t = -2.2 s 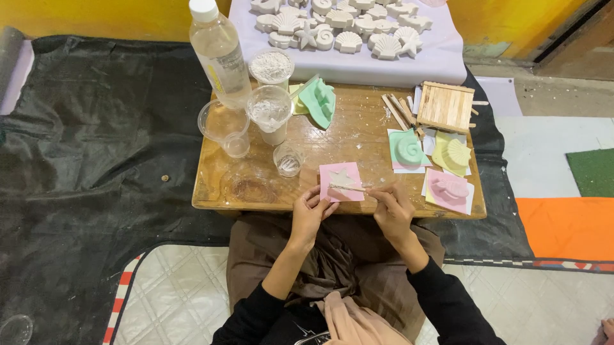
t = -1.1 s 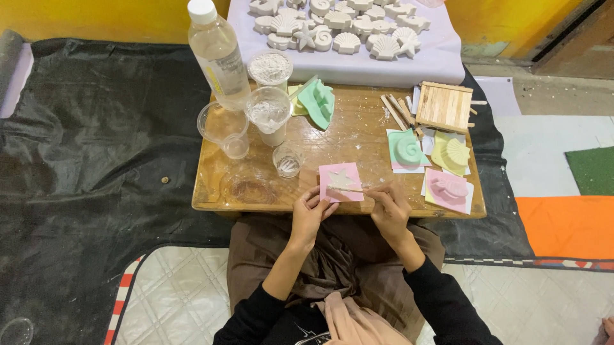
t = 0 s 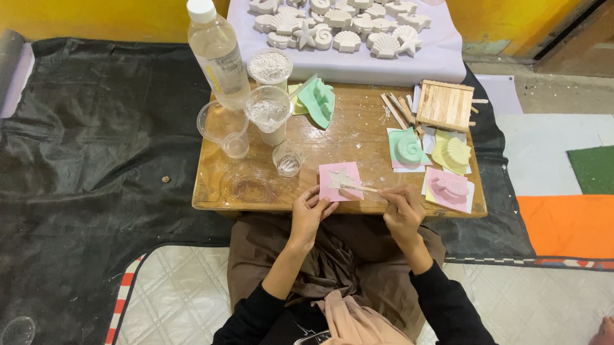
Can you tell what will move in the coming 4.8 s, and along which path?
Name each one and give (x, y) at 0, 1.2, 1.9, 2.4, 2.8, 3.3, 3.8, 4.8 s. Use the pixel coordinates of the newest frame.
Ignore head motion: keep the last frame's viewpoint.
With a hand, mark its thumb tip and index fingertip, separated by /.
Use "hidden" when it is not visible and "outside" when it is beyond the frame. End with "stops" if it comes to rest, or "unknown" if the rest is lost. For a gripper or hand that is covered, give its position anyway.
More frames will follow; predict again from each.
pink star silicone mold: (341, 181) (335, 199) (340, 185) (341, 181) (342, 181) (350, 178) stops
wooden stirring stick: (360, 188) (290, 153) (305, 157) stops
left hand: (329, 197)/(323, 185) (325, 188)/(318, 186) (322, 188)/(322, 186) (330, 187)/(325, 190) (336, 186)/(329, 183) (340, 186)/(336, 188) (326, 180)/(326, 183) (335, 176)/(330, 167)
right hand: (392, 189)/(377, 195) (299, 152)/(291, 155) (367, 176)/(369, 165) (368, 179)/(371, 161) (371, 172)/(377, 156) (375, 173)/(386, 156) (375, 173)/(384, 161) (367, 176)/(374, 162)

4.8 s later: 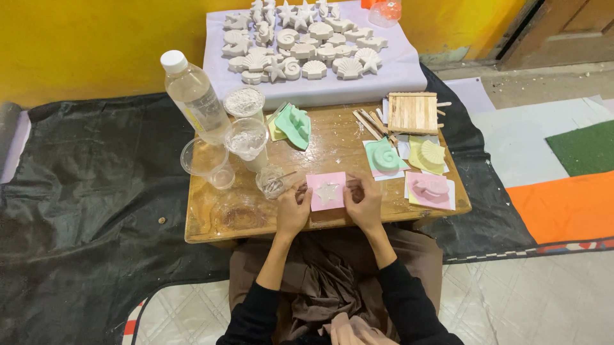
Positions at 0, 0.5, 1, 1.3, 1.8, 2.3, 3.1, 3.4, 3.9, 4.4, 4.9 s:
square popsicle-stick panel: (413, 113) (413, 113) (413, 113) (413, 113) (413, 113) (413, 113) (413, 113) (409, 108) (423, 98) (376, 146) (349, 184)
left hand: (314, 189)/(309, 182) (313, 190)/(307, 175) (312, 190)/(310, 179) (318, 193)/(315, 192) (311, 203)/(310, 198) (308, 196)/(306, 190) (313, 194)/(310, 184) (306, 193)/(305, 181) (309, 192)/(305, 185) (316, 194)/(313, 183) (311, 192)/(308, 179)
right hand: (343, 186)/(348, 172) (345, 185)/(352, 164) (343, 185)/(349, 167) (354, 183)/(359, 171) (364, 185)/(371, 171) (350, 188)/(353, 171) (434, 124)/(448, 125) (416, 122)/(436, 120) (439, 102)/(447, 104) (391, 158)/(389, 156) (369, 190)/(369, 184)

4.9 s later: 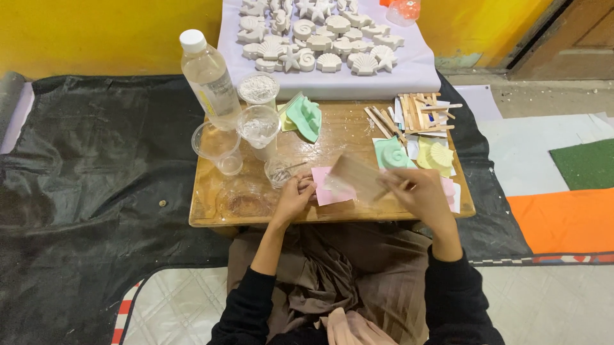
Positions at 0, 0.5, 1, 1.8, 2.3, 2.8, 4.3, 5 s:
wooden stirring stick: (293, 166) (281, 167) (273, 169) stops
square popsicle-stick panel: (358, 179) (354, 175) (346, 182) (346, 184) (359, 170) (348, 182) (357, 178) (374, 166)
small clear plastic mixing cup: (279, 172) (269, 171) (262, 171) stops
left hand: (317, 185)/(314, 172) (315, 182)/(316, 181) (318, 182)/(282, 163) (300, 176)/(306, 172) (315, 178)/(316, 176) (322, 178)/(315, 182) (321, 182)/(317, 183) (320, 184)/(319, 183)
right hand: (378, 187)/(379, 181) (379, 181)/(378, 177) (369, 186)/(366, 184) (372, 188)/(367, 189) (378, 179)/(378, 178) (373, 184)/(371, 188) (376, 186)/(381, 197) (385, 178)/(386, 188)

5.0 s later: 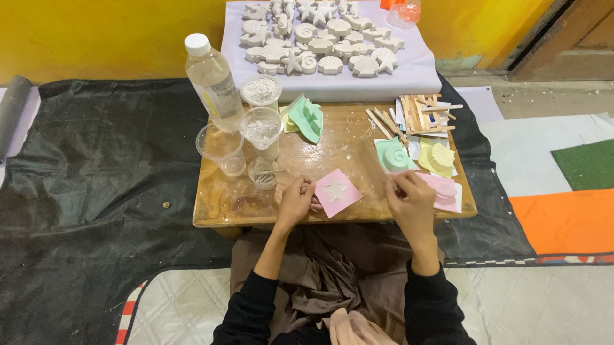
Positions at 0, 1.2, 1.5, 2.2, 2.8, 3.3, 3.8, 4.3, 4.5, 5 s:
pink star silicone mold: (336, 193) (333, 197) (332, 198) (334, 195) (336, 193) (332, 191) (332, 197) (333, 198) (331, 201) (327, 209)
square popsicle-stick panel: (375, 170) (336, 192) (344, 178) (338, 192) (365, 165) (353, 172) (344, 177) (345, 179) (340, 193) (341, 189)
left hand: (321, 187)/(320, 186) (323, 205)/(320, 201) (326, 193)/(328, 193) (325, 195)/(327, 191) (322, 190)/(323, 187) (313, 186)/(313, 172) (323, 190)/(320, 179) (321, 193)/(321, 179) (319, 194)/(316, 177) (308, 198)/(312, 180)
right hand: (386, 181)/(387, 191) (358, 191)/(362, 195) (370, 186)/(374, 192) (368, 193)/(373, 196) (384, 173)/(378, 179) (380, 178)/(378, 185) (372, 184)/(372, 184) (374, 181)/(373, 185) (371, 189)/(372, 190) (369, 189)/(370, 187)

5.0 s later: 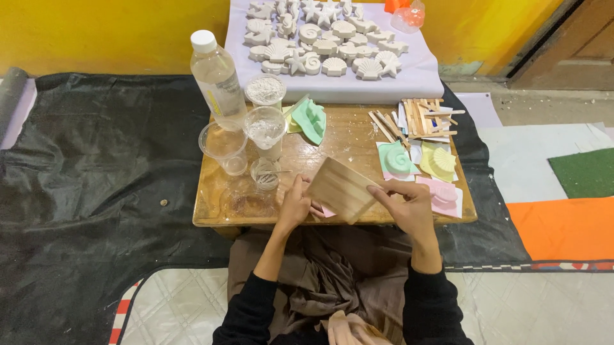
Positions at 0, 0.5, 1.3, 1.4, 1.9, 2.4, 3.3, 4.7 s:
pink star silicone mold: (327, 210) (329, 205) (330, 201) (336, 195) (334, 189) (334, 192) (318, 183) (330, 213)
square popsicle-stick panel: (342, 190) (339, 187) (346, 180) (367, 168) (365, 167) (357, 174) (346, 198) (340, 193)
left hand: (308, 198)/(313, 181) (319, 194)/(321, 184) (321, 189)/(318, 193) (317, 190)/(318, 190) (309, 186)/(299, 171) (313, 187)/(315, 179) (312, 187)/(309, 175) (319, 190)/(315, 193)
right hand: (370, 190)/(371, 188) (363, 189)/(366, 191) (373, 181)/(377, 192) (384, 174)/(382, 182) (385, 172)/(381, 177) (376, 179)/(377, 186) (375, 193)/(375, 193) (370, 191)/(373, 195)

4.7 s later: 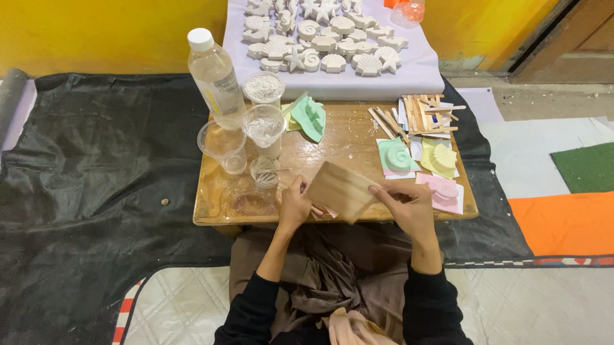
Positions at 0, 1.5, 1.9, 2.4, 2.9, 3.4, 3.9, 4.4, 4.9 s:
pink star silicone mold: (331, 212) (335, 195) (331, 197) (333, 195) (331, 197) (330, 201) (328, 190) stops
square popsicle-stick panel: (341, 192) (363, 167) (354, 185) (370, 181) (360, 190) (353, 189) (357, 173) (367, 166) (356, 173)
right hand: (371, 189)/(373, 193) (383, 174)/(381, 177) (381, 189)/(380, 188) (394, 191)/(397, 192) (387, 193)/(390, 191) (381, 191)/(385, 191) (382, 184)/(382, 183) (388, 177)/(387, 176) (381, 183)/(379, 187)

